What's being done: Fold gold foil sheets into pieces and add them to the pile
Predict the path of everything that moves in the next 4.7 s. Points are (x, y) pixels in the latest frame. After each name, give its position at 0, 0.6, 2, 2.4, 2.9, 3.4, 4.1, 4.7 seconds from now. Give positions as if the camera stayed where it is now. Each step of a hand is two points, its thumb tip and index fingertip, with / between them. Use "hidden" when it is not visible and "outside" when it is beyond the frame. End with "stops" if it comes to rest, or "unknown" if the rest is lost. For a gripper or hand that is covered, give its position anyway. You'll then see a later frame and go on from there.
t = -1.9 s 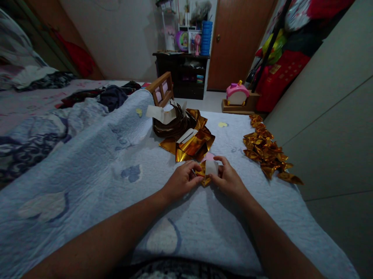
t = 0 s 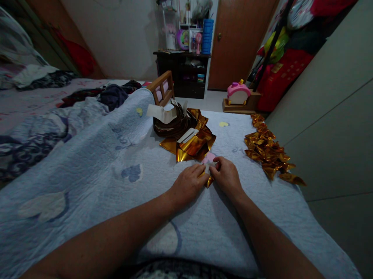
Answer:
right hand: (213, 167)/(211, 163) (212, 168)/(209, 169) (210, 172)/(204, 172) (210, 172)/(204, 172) (212, 172)/(205, 166) (211, 173)/(203, 169) stops

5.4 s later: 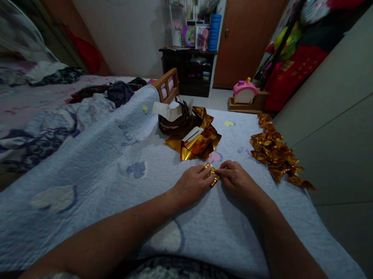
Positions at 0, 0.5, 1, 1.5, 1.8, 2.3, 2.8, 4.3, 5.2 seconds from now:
gold foil sheet with white back: (213, 175) (214, 175) (214, 176) (213, 176) (209, 173) (211, 176) (210, 175) (207, 177) (205, 184)
left hand: (213, 183)/(215, 178) (212, 183)/(212, 180) (213, 182)/(215, 177) (210, 178)/(215, 173) (208, 177)/(204, 169) (209, 179)/(209, 176) (207, 179)/(209, 172) (212, 176)/(207, 163) (210, 169)/(205, 175)
right hand: (222, 175)/(211, 175) (226, 175)/(220, 177) (219, 180)/(215, 176) (218, 176)/(218, 175) (216, 174)/(217, 169) (218, 172)/(215, 173) (215, 168)/(215, 171) (210, 172)/(208, 170) (206, 173)/(208, 179)

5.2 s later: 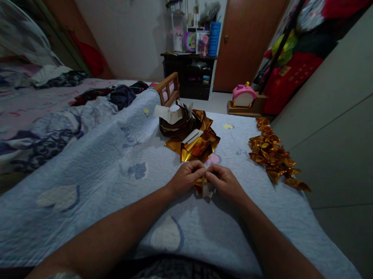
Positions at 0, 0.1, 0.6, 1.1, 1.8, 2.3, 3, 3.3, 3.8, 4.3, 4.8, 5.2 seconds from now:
gold foil sheet with white back: (204, 184) (204, 185) (201, 181) (201, 178) (205, 168) (201, 171) (200, 180) (201, 180) (200, 183) (199, 184) (197, 183) (196, 182)
left hand: (209, 170)/(204, 176) (208, 171)/(204, 176) (204, 165)/(200, 170) (204, 165)/(201, 168) (202, 166)/(201, 161) (200, 165)/(196, 159) (200, 171)/(201, 168) (198, 173)/(202, 172) (195, 172)/(201, 168) (196, 172)/(202, 165) (194, 171)/(201, 167) (191, 188)/(193, 184)
right hand: (205, 174)/(207, 180) (205, 173)/(207, 180) (208, 175)/(211, 181) (201, 182)/(207, 170) (209, 169)/(213, 171) (214, 181)/(212, 179) (209, 181)/(202, 180) (212, 182)/(206, 178) (207, 184)/(204, 187) (202, 187)/(196, 190) (200, 191)/(193, 191) (200, 191)/(192, 191)

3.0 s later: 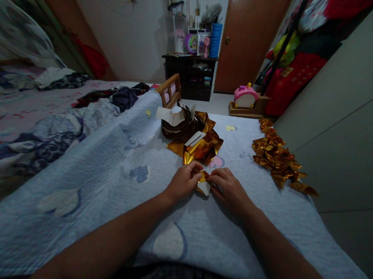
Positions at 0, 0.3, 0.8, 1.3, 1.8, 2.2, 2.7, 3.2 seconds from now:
left hand: (203, 174)/(204, 171) (201, 176)/(205, 175) (197, 175)/(204, 171) (199, 175)/(204, 168) (196, 174)/(203, 170) (194, 192)/(196, 188) (196, 191)/(200, 191) (194, 189)/(195, 190)
right hand: (213, 185)/(205, 183) (215, 185)/(209, 181) (210, 187)/(207, 190) (205, 191)/(199, 194) (203, 195)/(196, 195) (203, 195)/(195, 195) (208, 189)/(204, 190) (209, 188)/(206, 190)

